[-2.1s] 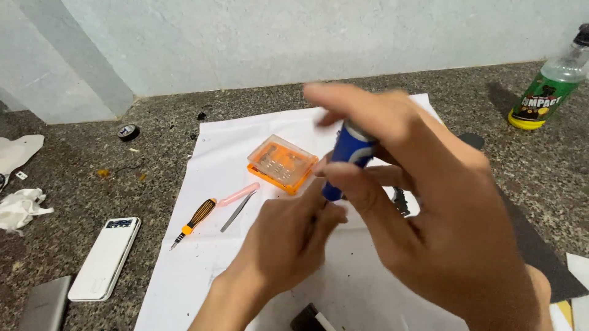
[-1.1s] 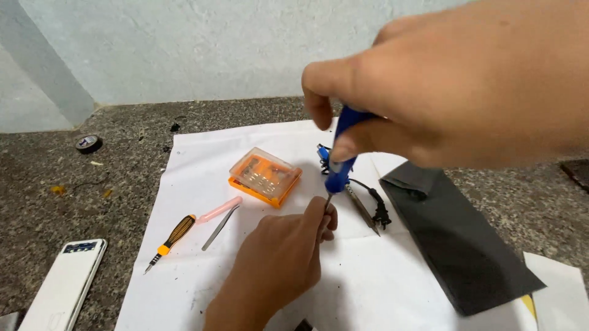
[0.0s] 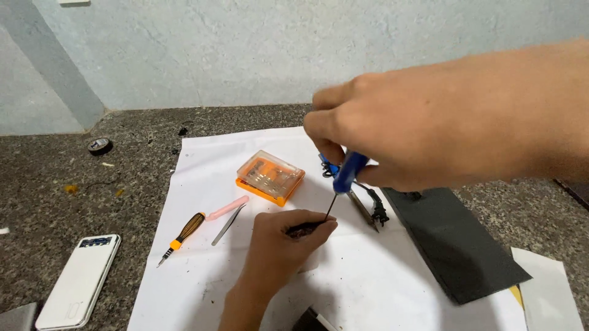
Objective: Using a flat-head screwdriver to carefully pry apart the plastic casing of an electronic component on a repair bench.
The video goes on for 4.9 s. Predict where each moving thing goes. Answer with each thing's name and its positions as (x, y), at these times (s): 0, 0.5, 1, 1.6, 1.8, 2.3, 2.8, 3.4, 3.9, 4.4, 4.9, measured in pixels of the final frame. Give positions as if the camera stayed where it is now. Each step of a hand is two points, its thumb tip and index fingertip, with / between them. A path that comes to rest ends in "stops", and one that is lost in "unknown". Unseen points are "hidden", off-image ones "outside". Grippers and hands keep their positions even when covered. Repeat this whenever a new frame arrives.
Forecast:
blue and gray screwdriver: (351, 167) (344, 170) (343, 179) (344, 192) (331, 190) (327, 204) (327, 204) (334, 187) (342, 173) (330, 184) (335, 190)
right hand: (372, 167)/(354, 162) (383, 140)/(363, 156) (369, 158)/(361, 162) (363, 160)/(373, 170) (360, 164)/(372, 167) (352, 158)/(379, 177) (362, 172)/(377, 174) (367, 157)/(382, 164) (362, 136)/(372, 145) (361, 134)/(359, 148) (359, 153)/(356, 167)

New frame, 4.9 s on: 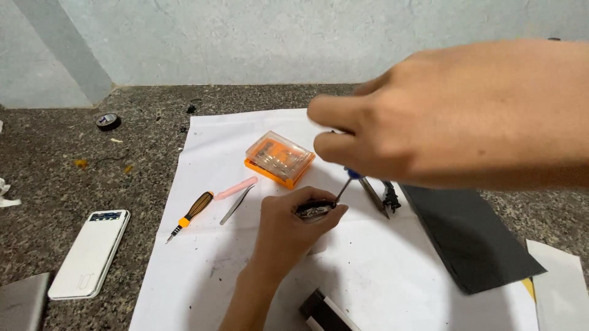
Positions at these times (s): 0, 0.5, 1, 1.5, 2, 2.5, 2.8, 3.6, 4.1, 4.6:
blue and gray screwdriver: (354, 174) (362, 173) (363, 173) (362, 138) (341, 135) (368, 149) (379, 149) (376, 153) (385, 150) (373, 142)
right hand: (383, 135)/(379, 150) (393, 175)/(383, 148) (371, 153)/(394, 157) (321, 85)/(326, 93) (322, 134)/(313, 116) (327, 98)/(412, 118) (369, 162)/(381, 136) (361, 157)/(400, 146) (380, 173)/(389, 155) (362, 168)/(383, 143)

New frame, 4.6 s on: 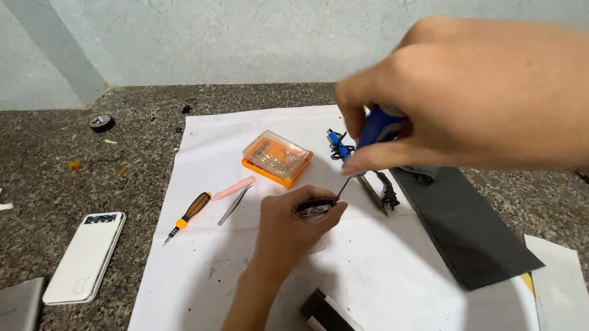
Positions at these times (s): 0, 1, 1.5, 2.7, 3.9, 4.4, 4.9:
blue and gray screwdriver: (370, 140) (375, 141) (367, 139) (402, 155) (388, 160) (374, 150) (376, 159)
left hand: (341, 207)/(335, 204) (342, 207)/(336, 205) (336, 211)/(332, 199) (347, 218)/(344, 210) (341, 212)/(339, 211) (347, 220)/(344, 216) (339, 211)/(338, 209)
right hand: (359, 166)/(380, 140) (364, 155)/(405, 135) (354, 174)/(369, 150) (416, 171)/(411, 146) (393, 170)/(430, 163) (398, 128)/(418, 135) (434, 115)/(410, 130)

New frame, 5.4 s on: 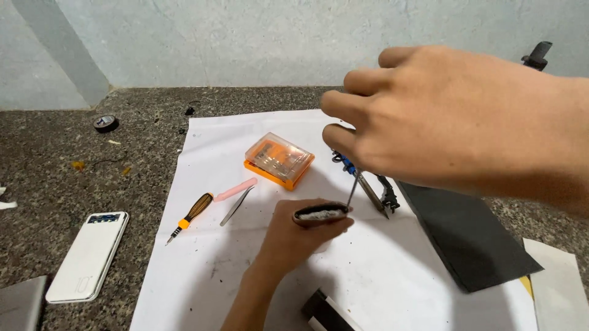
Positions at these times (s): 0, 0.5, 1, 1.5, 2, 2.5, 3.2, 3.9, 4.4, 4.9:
blue and gray screwdriver: (357, 177) (375, 160) (364, 156) (370, 168) (361, 160) (371, 148) (366, 135) (377, 138) (380, 156) (410, 183)
open-ended power bank casing: (320, 218) (315, 213) (310, 210) (311, 212) (312, 213) (312, 212) (315, 213) (313, 211) (333, 222) (336, 224)
left hand: (350, 224)/(346, 219) (343, 217)/(341, 215) (338, 212)/(338, 209) (340, 215)/(339, 213) (340, 215)/(341, 209) (339, 216)/(338, 215) (344, 217)/(338, 222) (341, 213)/(338, 221) (359, 229)/(339, 239) (358, 228)/(354, 226)
right hand: (373, 138)/(380, 143) (408, 146)/(416, 150) (387, 120)/(408, 144) (403, 125)/(397, 141) (402, 119)/(389, 131) (375, 150)/(360, 152) (365, 133)/(378, 105) (379, 146)/(400, 110) (399, 159)/(389, 131) (388, 190)/(421, 175)

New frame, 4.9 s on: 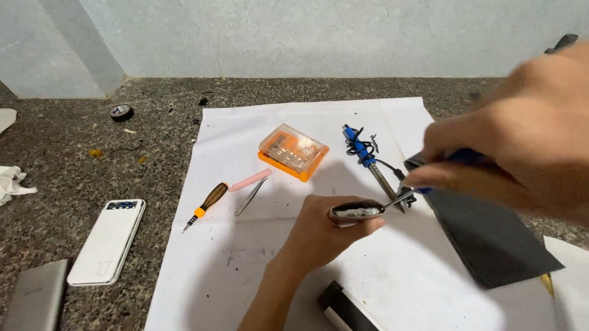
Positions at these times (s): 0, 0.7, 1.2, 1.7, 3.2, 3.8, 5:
blue and gray screwdriver: (437, 175) (487, 266) hidden hidden (440, 157) (432, 153) (462, 123)
open-ended power bank casing: (355, 215) (361, 210) (388, 247) (383, 245) (375, 239) (367, 233) (360, 227)
left hand: (379, 220)/(373, 218) (382, 221)/(378, 188) (400, 254)/(395, 232) (397, 245)/(393, 219) (395, 234)/(391, 205) (389, 231)/(381, 202) (378, 228)/(374, 196)
right hand: (413, 181)/(449, 167) (512, 268)/(497, 256) unknown

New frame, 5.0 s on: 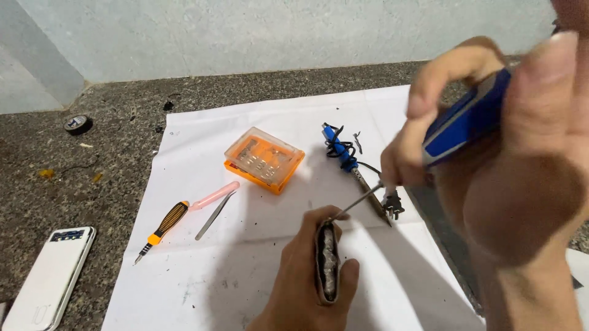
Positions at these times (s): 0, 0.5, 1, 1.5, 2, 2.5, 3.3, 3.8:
blue and gray screwdriver: (442, 140) (427, 133) (419, 130) (424, 133) (441, 147) (440, 144) stops
left hand: (350, 265)/(345, 221) (353, 268)/(351, 237) (348, 269)/(349, 242) (341, 271)/(342, 239) (344, 274)/(343, 242) (347, 276)/(344, 245) (348, 280)/(350, 246) (344, 274)/(348, 247)

